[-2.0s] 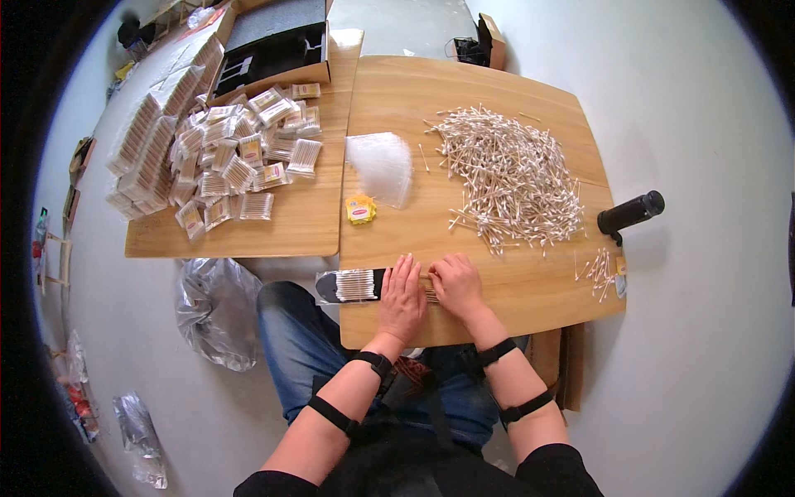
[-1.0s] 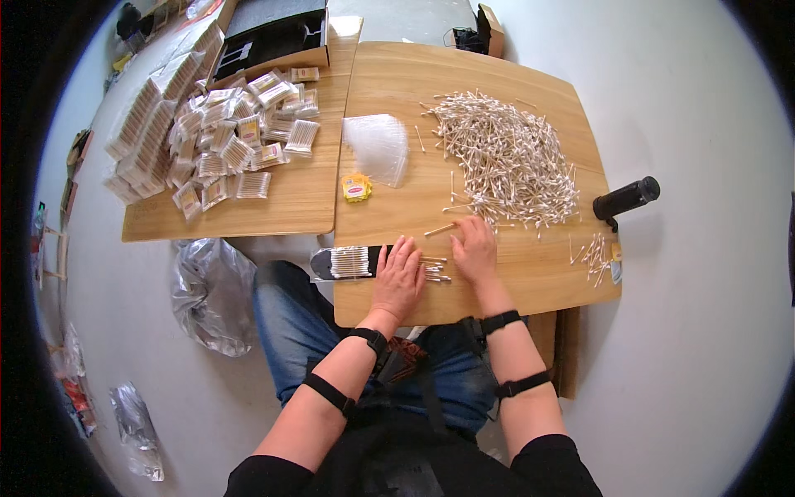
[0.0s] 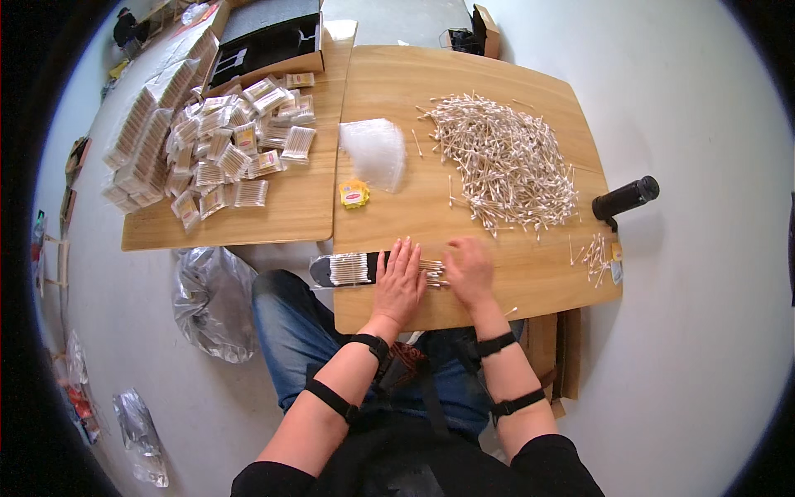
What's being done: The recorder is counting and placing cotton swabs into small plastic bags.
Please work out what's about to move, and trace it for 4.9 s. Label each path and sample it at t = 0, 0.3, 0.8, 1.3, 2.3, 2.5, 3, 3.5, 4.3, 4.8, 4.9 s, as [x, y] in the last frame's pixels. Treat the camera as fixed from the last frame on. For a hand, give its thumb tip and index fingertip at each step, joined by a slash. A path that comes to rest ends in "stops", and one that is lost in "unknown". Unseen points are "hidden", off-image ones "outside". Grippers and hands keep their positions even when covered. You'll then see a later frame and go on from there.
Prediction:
bunch of cotton swabs: [430, 273] [428, 269] [420, 264] [412, 257] [426, 268] [430, 268] [433, 263] [430, 261] stops
left hand: [423, 273]/[416, 248] [423, 273]/[417, 248] [410, 264]/[407, 242] [403, 257]/[400, 236] [415, 269]/[413, 243] [424, 277]/[423, 249] [433, 284]/[429, 249] unknown
right hand: [449, 255]/[453, 247] [503, 276]/[517, 263] [522, 271]/[521, 264] [506, 315]/[511, 316] [438, 250]/[436, 246] [451, 252]/[447, 249] [460, 259]/[456, 253] [460, 259]/[457, 254] [428, 276]/[444, 241] stops

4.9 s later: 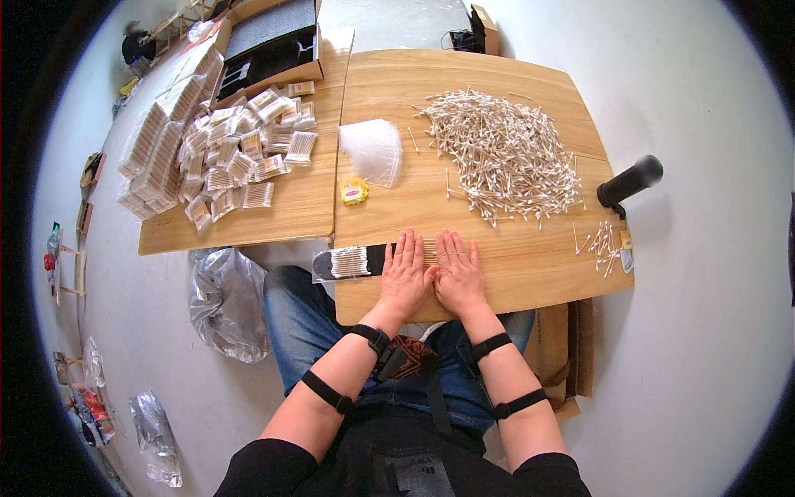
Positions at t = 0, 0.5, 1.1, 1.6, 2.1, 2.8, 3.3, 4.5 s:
bunch of cotton swabs: [429, 252] [428, 253] [430, 253] [425, 252] [402, 258] [380, 261] [375, 261] hidden
left hand: [435, 270]/[417, 237] [436, 271]/[421, 240] [436, 271]/[422, 241] [385, 253]/[378, 237] [346, 247]/[343, 251] [341, 245]/[341, 249] [336, 241]/[336, 259] [349, 249]/[332, 251]
right hand: [435, 269]/[440, 236] [432, 266]/[436, 235] [429, 265]/[437, 235] [430, 267]/[437, 235] [409, 273]/[415, 240] [383, 278]/[392, 241] [375, 282]/[391, 242] [370, 196]/[388, 191]

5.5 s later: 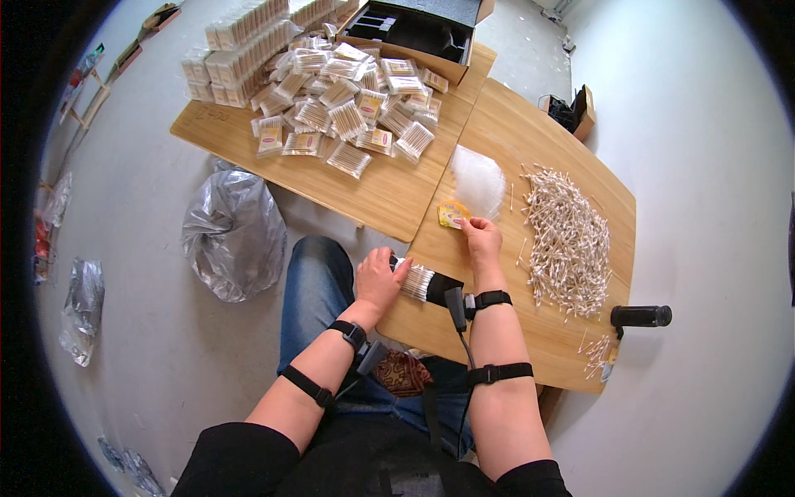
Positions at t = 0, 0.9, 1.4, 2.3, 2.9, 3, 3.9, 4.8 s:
yellow paper label: [452, 219] [427, 283] stops
bunch of cotton swabs: hidden hidden hidden hidden [488, 280] [486, 281] [482, 289] [473, 293]
left hand: [410, 262]/[391, 257] [410, 259]/[393, 253] [411, 260]/[394, 252] [404, 262]/[390, 251] [467, 316]/[479, 297] [466, 317]/[481, 297] [461, 319]/[471, 312] [457, 301]/[461, 294]
right hand: [460, 218]/[465, 221] [433, 274]/[437, 275] [431, 276]/[433, 270] [476, 273]/[486, 262] [480, 309]/[501, 288] [483, 312]/[502, 292] [516, 292]/[528, 276] [501, 302]/[505, 304]

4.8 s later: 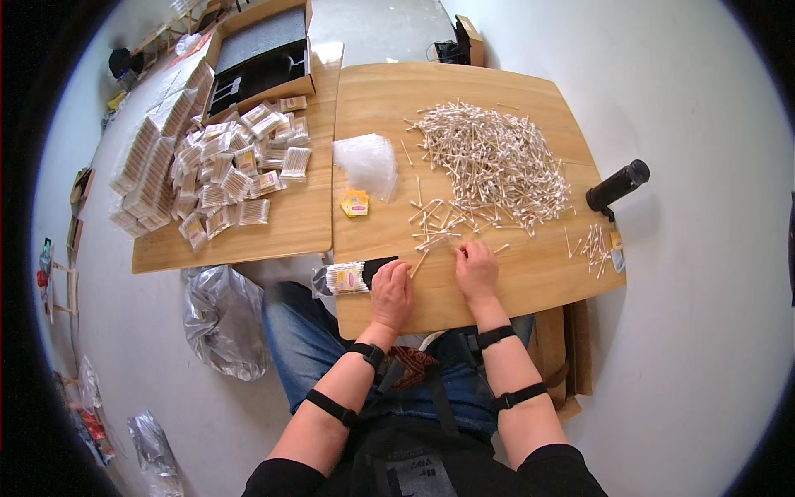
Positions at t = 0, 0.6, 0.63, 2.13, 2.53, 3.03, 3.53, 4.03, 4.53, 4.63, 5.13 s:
bunch of cotton swabs: [419, 260] [425, 269] [425, 270] [424, 276] stops
right hand: [456, 253]/[460, 253] [461, 273]/[463, 270] [457, 273]/[459, 270] [443, 265]/[444, 263] [438, 250]/[443, 243] [439, 266]/[443, 264] [427, 248]/[436, 245] [432, 262]/[437, 260] [459, 244]/[463, 238] [461, 243]/[466, 239] [441, 259]/[445, 257]

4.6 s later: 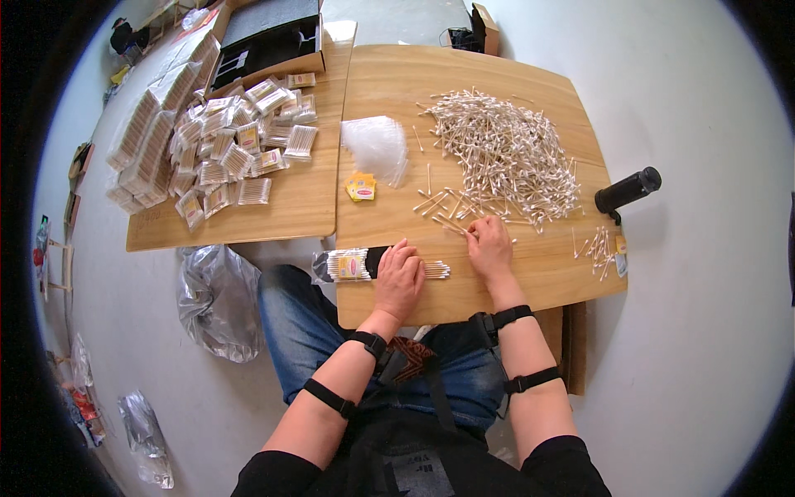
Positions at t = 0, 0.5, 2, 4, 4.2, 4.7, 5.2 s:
left hand: [422, 264]/[419, 259] [421, 264]/[416, 249] [423, 266]/[420, 254] [429, 286]/[417, 252] [431, 285]/[421, 250] [430, 290]/[421, 254] [434, 294]/[425, 254]
right hand: [468, 235]/[473, 231] [447, 250]/[451, 248] [466, 242]/[474, 242] [426, 286]/[431, 253] stops

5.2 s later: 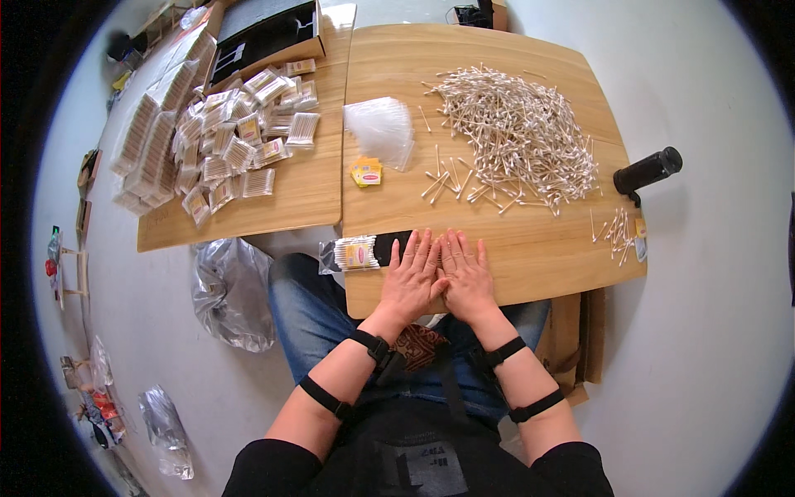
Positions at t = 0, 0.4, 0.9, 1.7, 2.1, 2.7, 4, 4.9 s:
clear plastic bag of cotton swabs: [352, 253] [352, 253] [358, 248] [369, 247] [370, 248] [370, 249] [350, 253] [350, 253]
yellow paper label: [355, 253] [355, 253] [358, 249] [370, 247] [372, 248] [372, 248] [355, 252] [355, 252]
bunch of cotton swabs: [440, 253] [439, 249] [428, 250] [386, 244] [389, 247] hidden hidden hidden
left hand: [447, 280]/[436, 239] [447, 274]/[435, 236] [343, 233]/[334, 226] [352, 235]/[349, 231] [340, 228]/[345, 242] [340, 227]/[344, 242] [437, 253]/[434, 235] [437, 255]/[434, 239]
right hand: [441, 272]/[444, 239] [441, 265]/[444, 235] [437, 262]/[443, 231] [389, 258]/[394, 224] [393, 266]/[406, 227] [372, 275]/[389, 228] [461, 257]/[465, 252] [470, 238]/[474, 230]

